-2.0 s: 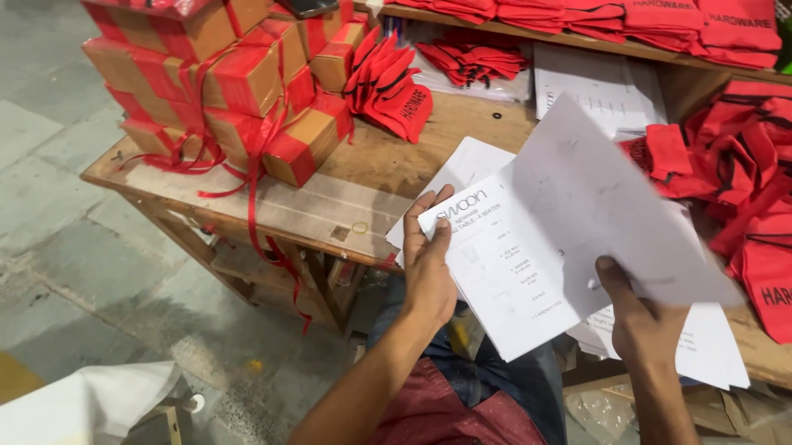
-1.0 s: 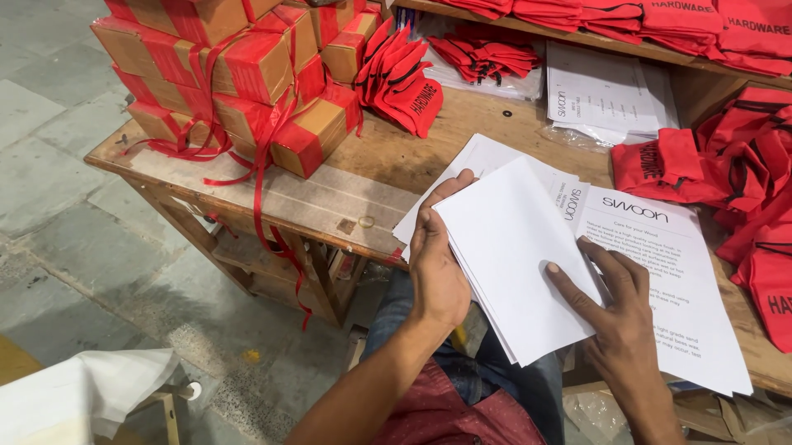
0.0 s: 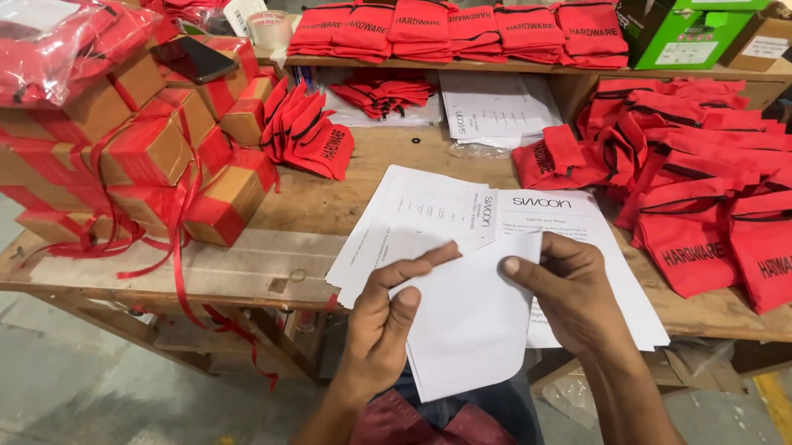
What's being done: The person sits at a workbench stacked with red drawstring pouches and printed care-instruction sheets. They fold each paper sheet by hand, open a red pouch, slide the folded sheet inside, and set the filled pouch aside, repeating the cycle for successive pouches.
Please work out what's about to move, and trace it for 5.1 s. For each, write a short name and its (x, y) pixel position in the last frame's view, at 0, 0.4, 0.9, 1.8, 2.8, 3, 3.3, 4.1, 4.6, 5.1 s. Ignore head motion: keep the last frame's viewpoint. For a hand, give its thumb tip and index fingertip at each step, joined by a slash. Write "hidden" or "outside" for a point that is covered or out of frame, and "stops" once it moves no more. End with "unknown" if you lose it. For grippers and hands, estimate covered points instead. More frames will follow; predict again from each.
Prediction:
white folded instruction sheets: (468, 315) (454, 316) (426, 324) (470, 357) (451, 371) (457, 389) (436, 395) (448, 331) (526, 391) (542, 396)
left hand: (414, 293)/(432, 270) (389, 281)/(383, 250) (333, 308)/(320, 287) (410, 327)/(423, 303) (378, 342)/(396, 322) (464, 341)/(446, 331) (446, 361)/(458, 357) (382, 329)/(387, 336) (440, 379)/(471, 356) (428, 394)/(475, 365)
right hand: (509, 268)/(500, 247) (529, 285)/(518, 273) (475, 379)/(466, 343) (508, 338)/(517, 320) (506, 361)/(497, 346) (494, 364)/(499, 354) (476, 391)/(479, 369) (545, 343)/(585, 296) (544, 360)/(541, 344) (540, 354)/(529, 313)

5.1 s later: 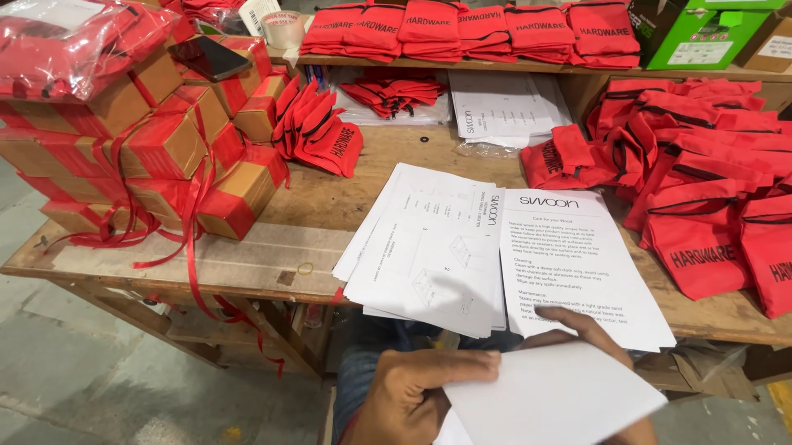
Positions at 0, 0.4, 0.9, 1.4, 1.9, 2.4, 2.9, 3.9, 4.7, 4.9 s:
white folded instruction sheets: (551, 398) (549, 402) (506, 381) (519, 346) (517, 367) (518, 376) (509, 367) (517, 375) (523, 389) (514, 395)
left hand: (436, 391)/(483, 364) (473, 415)/(497, 393) (425, 356)/(450, 353) (457, 347)/(465, 321) (482, 365)/(492, 357) (487, 374)/(484, 376) (485, 378)/(471, 383) (476, 389)/(464, 371) (452, 382)/(456, 357) (473, 390)/(473, 379)
right hand: (550, 356)/(540, 314) (547, 372)/(538, 342) (564, 426)/(544, 368) (560, 346)/(572, 311) (524, 340)/(535, 307) (530, 355)/(538, 340) (537, 343)/(545, 334) (548, 334)/(551, 331) (564, 335)/(564, 346) (570, 326)/(566, 329)

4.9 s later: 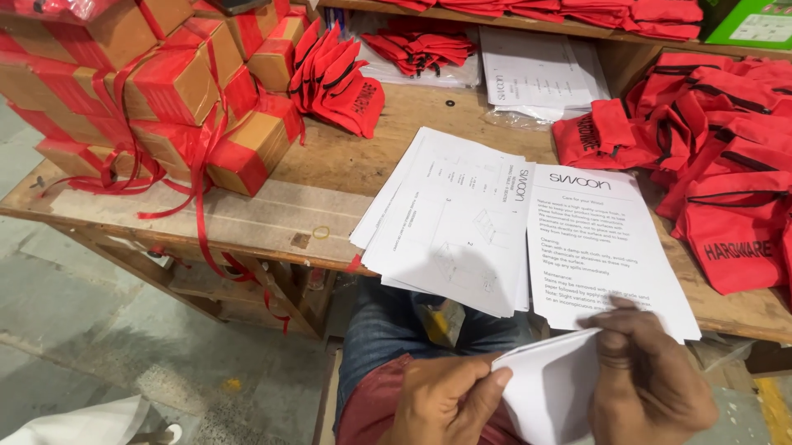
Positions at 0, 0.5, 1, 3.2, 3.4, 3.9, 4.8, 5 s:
white folded instruction sheets: (551, 386) (537, 410) (518, 418) hidden hidden (586, 304) (593, 306) (600, 310)
red HARDWARE pouch: (354, 104) (354, 104) (354, 104) (375, 103) (408, 69) (471, 80) (497, 211) (494, 214)
left hand: (504, 376)/(503, 364) (507, 394)/(502, 385) (509, 397)/(501, 384) (360, 85)/(362, 81) (400, 22)/(416, 19) (449, 32)/(447, 12) (487, 192)/(477, 163) (474, 204)/(466, 165)
right hand: (623, 320)/(617, 323) (581, 357)/(571, 338) (533, 385)/(525, 375) unknown

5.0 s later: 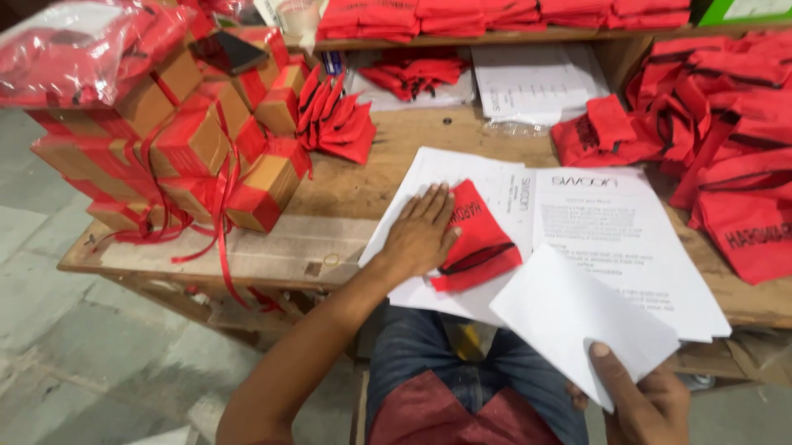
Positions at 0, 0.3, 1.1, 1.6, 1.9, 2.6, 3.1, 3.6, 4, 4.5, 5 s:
white folded instruction sheets: (582, 324) (568, 319) (521, 272) (499, 277) (496, 276) (508, 269) (506, 266) (521, 257) (502, 237) hidden hidden
red HARDWARE pouch: (473, 235) (476, 235) (458, 223) (455, 217) (456, 215) (462, 225) (460, 236) (471, 236) (465, 223) (452, 231) (444, 229)
left hand: (456, 226)/(445, 190) (460, 234)/(450, 198) (469, 250)/(472, 244) (479, 230)/(477, 228) (493, 220)/(493, 214) (460, 267)/(446, 235) (476, 305)/(467, 250) (489, 265)/(500, 255) (480, 241)/(496, 223) (456, 238)/(467, 219) (430, 245)/(436, 235)
right hand: (597, 350)/(592, 332) (588, 351)/(583, 338) (535, 292)/(532, 280) (510, 297)/(493, 284) (505, 297)/(491, 266) (510, 276)/(501, 274) (509, 286)/(504, 281) (508, 271)/(501, 269) (489, 250)/(481, 248) (467, 264)/(472, 275) (461, 261)/(462, 245)

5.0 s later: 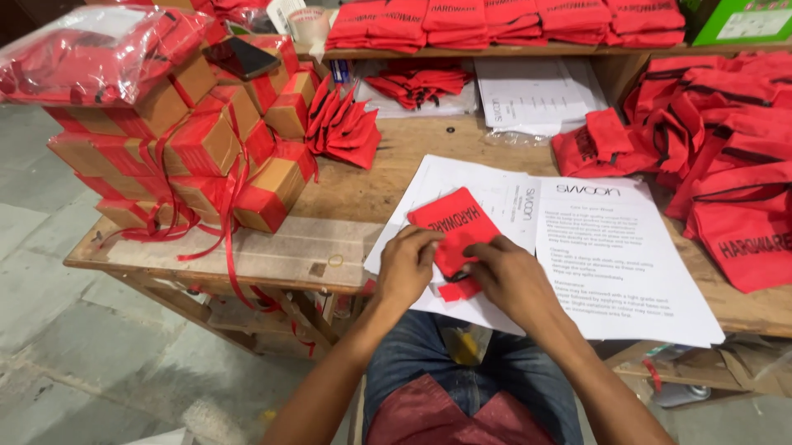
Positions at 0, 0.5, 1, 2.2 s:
left hand: (441, 249)/(447, 240) (443, 286)/(440, 265) (457, 291)/(458, 275) (444, 278)/(455, 271)
right hand: (471, 265)/(472, 250) (455, 286)/(456, 277) (453, 286)/(454, 275) (466, 285)/(469, 277)

